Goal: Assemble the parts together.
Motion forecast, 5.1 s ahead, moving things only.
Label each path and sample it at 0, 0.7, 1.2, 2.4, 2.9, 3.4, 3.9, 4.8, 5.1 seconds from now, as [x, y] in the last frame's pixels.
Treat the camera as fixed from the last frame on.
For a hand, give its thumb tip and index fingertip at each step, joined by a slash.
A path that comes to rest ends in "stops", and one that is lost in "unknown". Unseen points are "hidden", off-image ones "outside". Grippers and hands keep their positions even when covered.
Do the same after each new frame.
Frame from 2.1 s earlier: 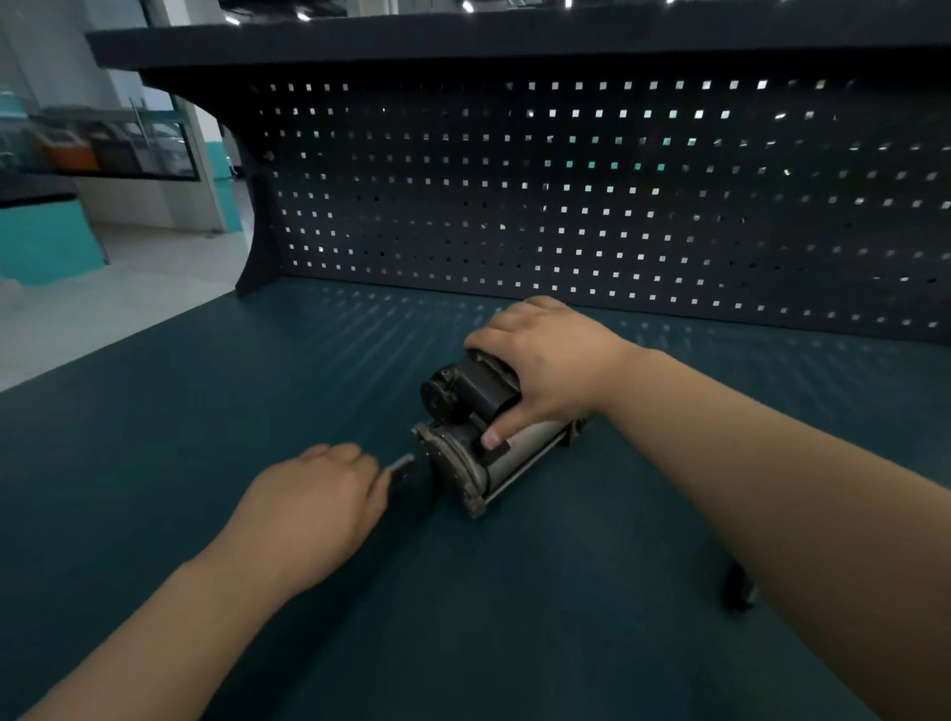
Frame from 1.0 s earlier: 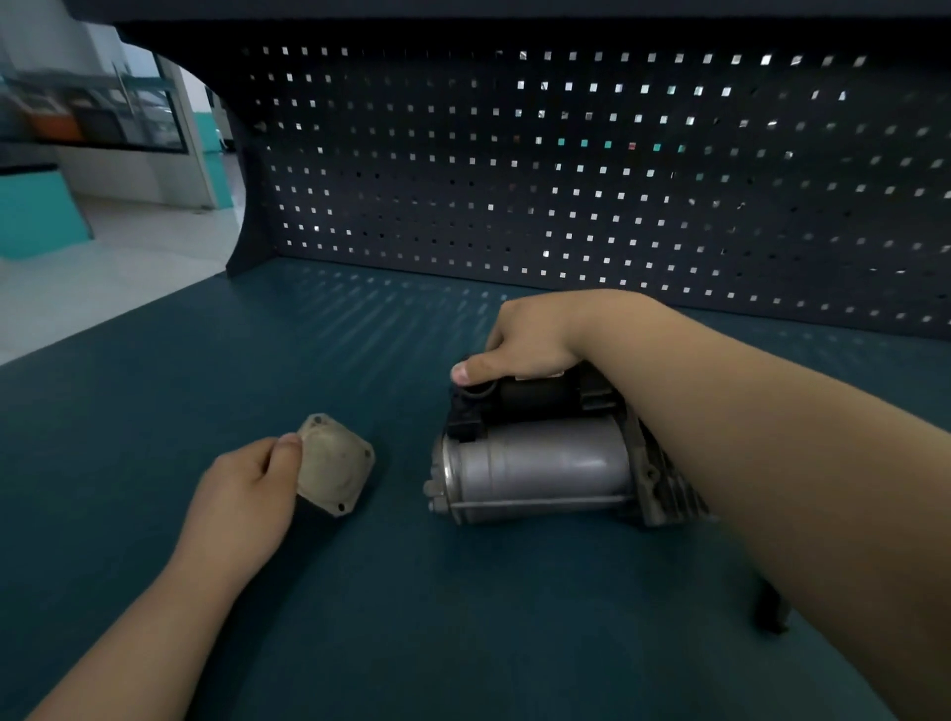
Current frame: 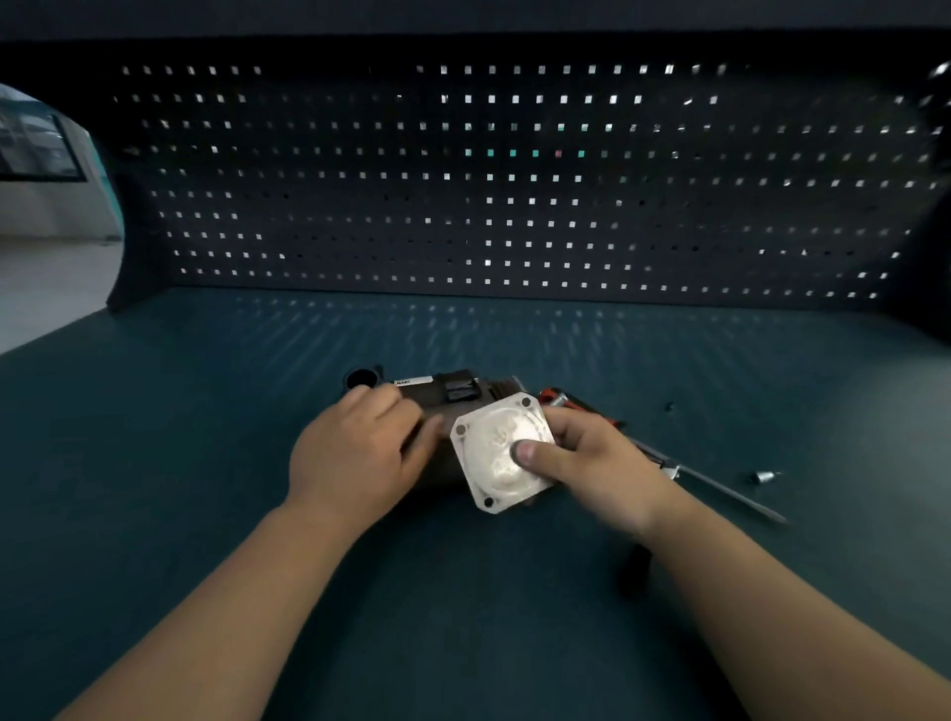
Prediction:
square metal cover plate: [502, 452] [542, 489] [550, 487] [561, 511] [543, 503] [529, 484] [524, 466] stops
left hand: [428, 409]/[399, 435] [511, 469]/[510, 517] [507, 471]/[497, 494] [480, 455]/[485, 447] [480, 464]/[476, 464] [512, 508]/[482, 512] [500, 466]/[473, 481] [486, 448]/[467, 489] [507, 463]/[569, 509]
right hand: [511, 446]/[494, 446] [558, 498]/[555, 480] [555, 505]/[573, 435] [558, 501]/[590, 441] [507, 524]/[550, 465] [539, 482]/[555, 466] [537, 460]/[568, 440] [572, 443]/[618, 478] [495, 559]/[489, 527]

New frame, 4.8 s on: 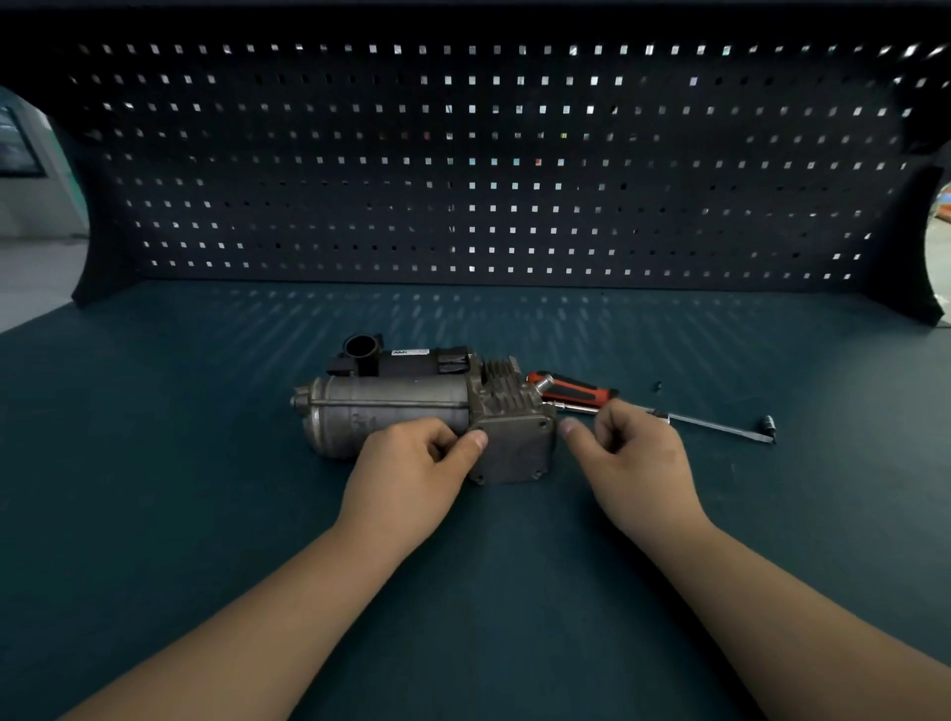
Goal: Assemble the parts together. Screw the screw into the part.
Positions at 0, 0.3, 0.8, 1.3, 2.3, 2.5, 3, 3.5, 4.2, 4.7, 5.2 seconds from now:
left hand: [478, 429]/[460, 471] [500, 441]/[564, 484] [515, 464]/[567, 521] [508, 475]/[525, 490] [521, 432]/[462, 440] [520, 434]/[458, 442] [517, 431]/[459, 442] [513, 432]/[458, 445] [512, 419]/[463, 441] [511, 423]/[461, 441] [517, 420]/[492, 377]
right hand: [563, 422]/[611, 454] [491, 534]/[484, 504] [511, 525]/[527, 526] [548, 469]/[559, 484] [547, 423]/[553, 431] [544, 419]/[556, 426] [556, 407]/[553, 431] [553, 403]/[538, 445] [544, 413]/[563, 440] [544, 407]/[563, 414] [545, 400]/[548, 447]

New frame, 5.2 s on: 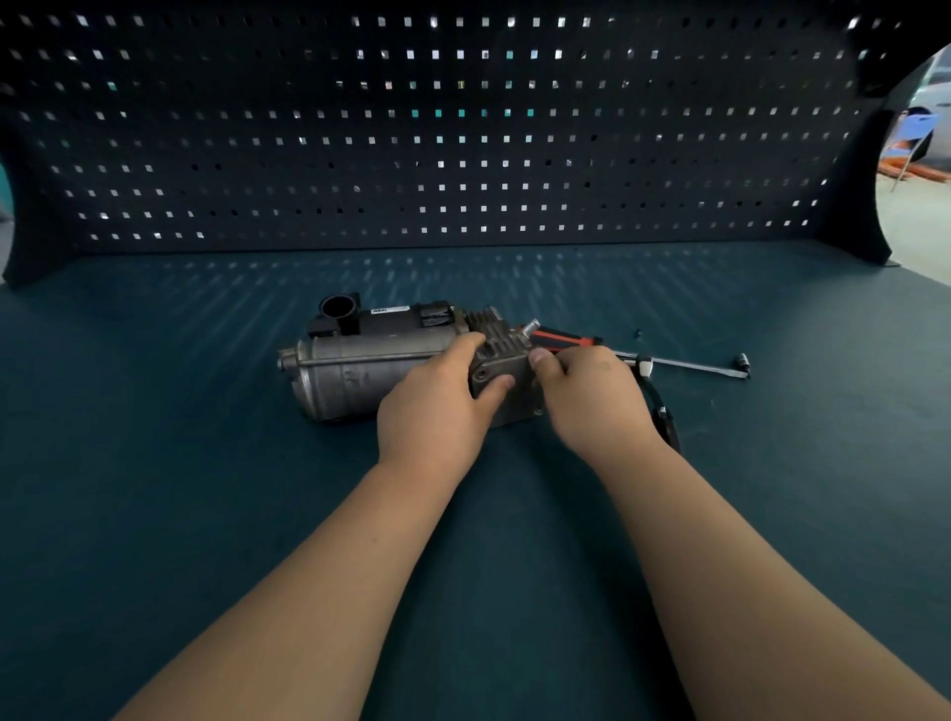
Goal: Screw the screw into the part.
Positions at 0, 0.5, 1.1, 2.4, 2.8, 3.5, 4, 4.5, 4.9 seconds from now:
left hand: [508, 368]/[480, 328] [504, 364]/[479, 328] [506, 367]/[477, 331] [507, 364]/[479, 332] [503, 362]/[480, 332] [500, 369]/[478, 325] [450, 340]/[472, 355] [465, 372]/[529, 418] [467, 375]/[512, 413]
right hand: [535, 346]/[541, 392] [541, 357]/[559, 354] [540, 361]/[561, 374] [539, 351]/[554, 363] [542, 349]/[564, 362] [542, 337]/[549, 380] [511, 379]/[531, 403] [476, 455]/[480, 441] [498, 457]/[502, 445]

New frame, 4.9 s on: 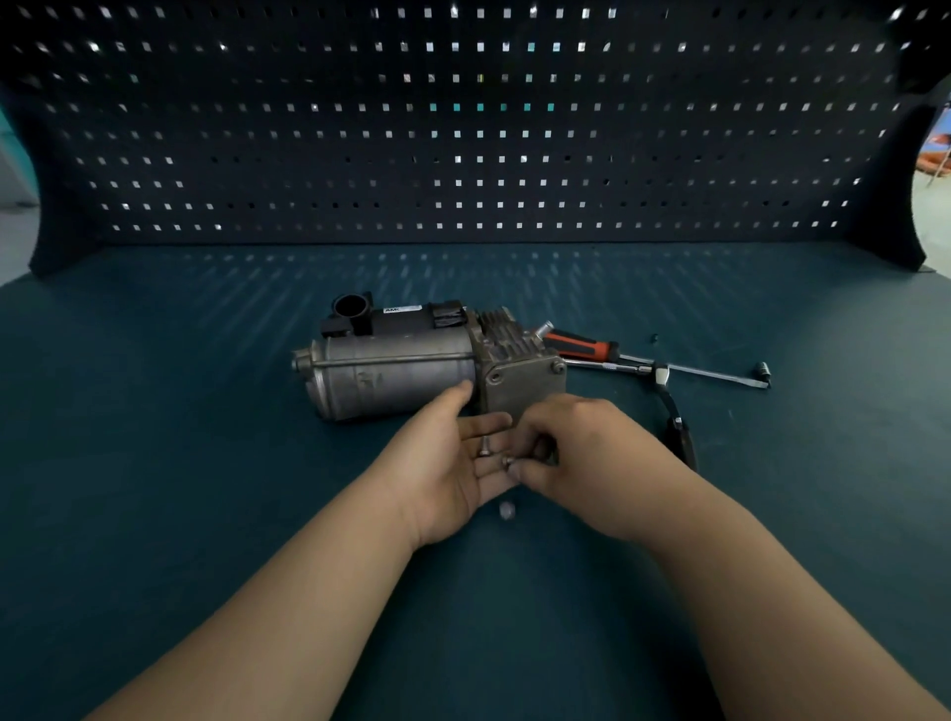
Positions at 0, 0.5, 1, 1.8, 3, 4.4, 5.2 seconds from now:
short silver screw: [507, 510] [507, 510] hidden hidden [500, 370] hidden [498, 373]
short silver screw: [484, 447] [516, 429] [466, 439] hidden hidden hidden hidden
left hand: [480, 381]/[523, 420] [511, 421]/[521, 439] [474, 395]/[489, 412] [504, 378]/[481, 322] [493, 387]/[480, 328] [491, 380]/[477, 324] [477, 372]/[532, 389]
right hand: [509, 465]/[513, 454] [507, 478]/[540, 463] [470, 554]/[488, 558] [509, 384]/[502, 376] [499, 366]/[502, 370] [498, 350]/[505, 393] [472, 456]/[471, 426]

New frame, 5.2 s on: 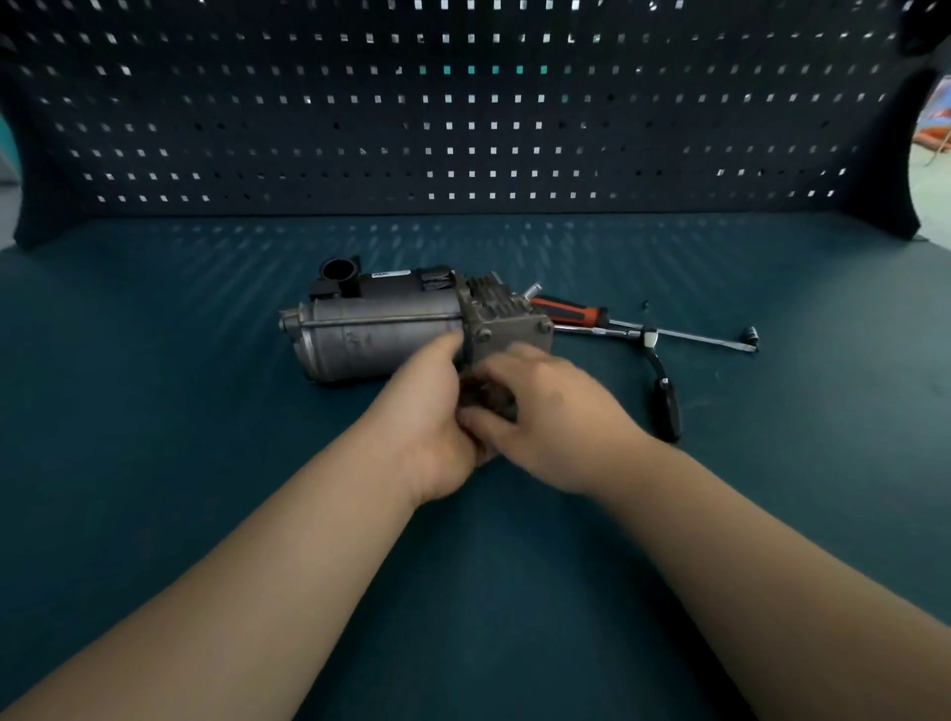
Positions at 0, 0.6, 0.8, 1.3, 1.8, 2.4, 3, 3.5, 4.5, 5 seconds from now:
metal air compressor with black top: [421, 327] [421, 327] [423, 328] [420, 343] [419, 307] [427, 304] [429, 333] stops
square metal cover plate: [513, 337] [513, 337] [509, 354] [503, 385] [485, 348] [497, 356] [522, 348] stops
short silver screw: [544, 326] [544, 326] [542, 328] [540, 361] [519, 321] [531, 338] [549, 312] stops
short silver screw: [484, 333] [484, 333] [482, 335] [470, 364] [449, 315] [466, 334] [512, 337] [510, 333] stops
short silver screw: hidden [538, 376] hidden hidden hidden hidden hidden hidden [542, 355] [541, 354]
left hand: [464, 333]/[518, 350] [476, 340]/[477, 350] [451, 383]/[405, 281] [416, 392]/[396, 313] [406, 353]/[399, 290] [426, 358]/[410, 286] [469, 384]/[402, 313] [465, 375]/[400, 321] stops
right hand: [457, 414]/[458, 385] [538, 383]/[538, 376] [580, 317]/[574, 334] [588, 292]/[565, 325] [515, 211]/[489, 238] [514, 215]/[508, 216] [555, 363]/[558, 370] [549, 346]/[553, 361] [548, 347]/[546, 357] [542, 351]/[551, 362]

